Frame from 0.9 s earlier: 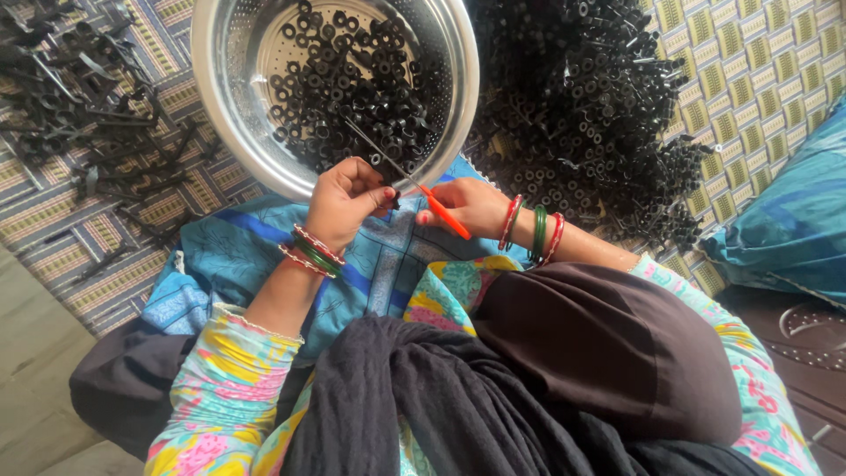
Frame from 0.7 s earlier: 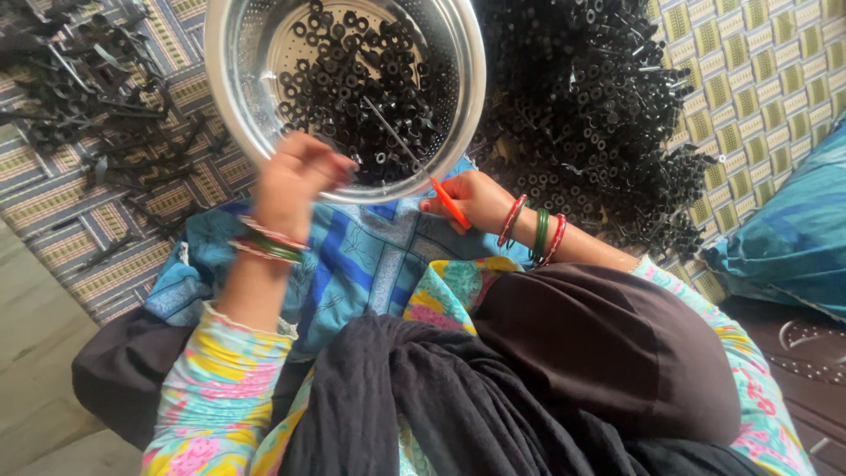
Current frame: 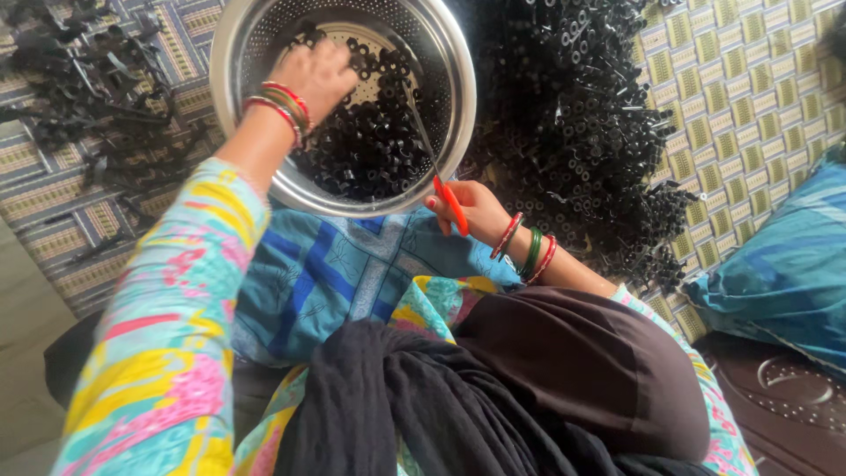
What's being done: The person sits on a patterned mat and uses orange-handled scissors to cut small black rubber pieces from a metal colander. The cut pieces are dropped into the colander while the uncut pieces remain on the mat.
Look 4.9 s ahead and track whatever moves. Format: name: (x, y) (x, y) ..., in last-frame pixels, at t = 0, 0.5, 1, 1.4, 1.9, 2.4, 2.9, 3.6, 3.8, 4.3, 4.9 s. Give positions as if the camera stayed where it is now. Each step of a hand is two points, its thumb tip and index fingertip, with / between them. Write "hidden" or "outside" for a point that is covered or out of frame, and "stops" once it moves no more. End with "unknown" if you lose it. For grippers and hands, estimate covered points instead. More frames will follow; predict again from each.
orange-handled scissors: (434, 164) (432, 180) (404, 206) (398, 201) (401, 198) (403, 197) (399, 197) (399, 202) (400, 203) (404, 195) (471, 164)
black rubber strip with rings: hidden (341, 157) (340, 179) (336, 181) (354, 193) (346, 192) (344, 168) (372, 200) (377, 208) hidden hidden
left hand: (348, 75)/(353, 69) (343, 137)/(339, 137) (366, 189)/(345, 170) (368, 192)/(354, 177) (377, 211)/(374, 193) (355, 199)/(363, 183) (346, 174)/(343, 161) (370, 197)/(363, 184) (377, 203)/(371, 185) (352, 191)/(346, 173) (413, 183)/(420, 151)
right hand: (429, 199)/(437, 215) (428, 219)/(439, 217) (407, 245)/(428, 224) (400, 239)/(427, 223) (400, 238)/(422, 221) (404, 234)/(432, 231) (404, 239)/(426, 223) (402, 244)/(429, 233) (404, 244)/(434, 236) (408, 232)/(430, 242) (463, 184)/(457, 208)

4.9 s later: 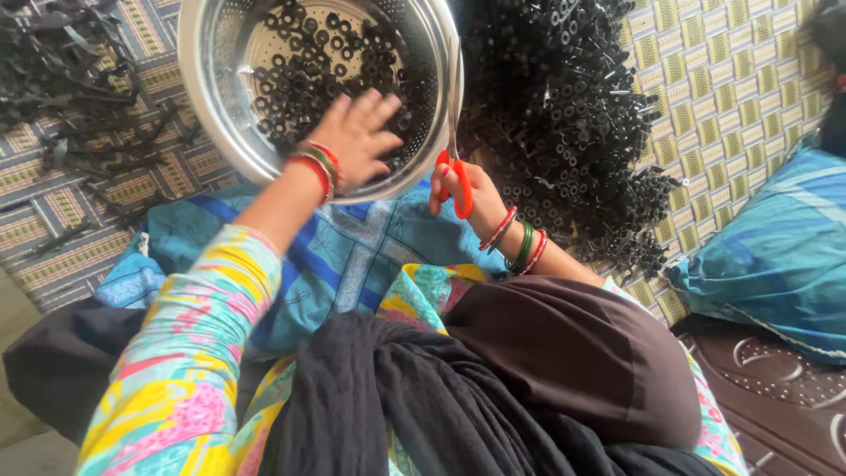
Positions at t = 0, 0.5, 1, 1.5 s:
orange-handled scissors: (452, 145) (466, 146) (461, 146) (416, 173)
left hand: (393, 165)/(401, 131) (318, 102)/(328, 89) (375, 81)/(368, 84) (326, 137)/(328, 129)
right hand: (444, 166)/(439, 191) (451, 169)/(444, 187) (439, 187)/(436, 187) (414, 215)/(436, 211)

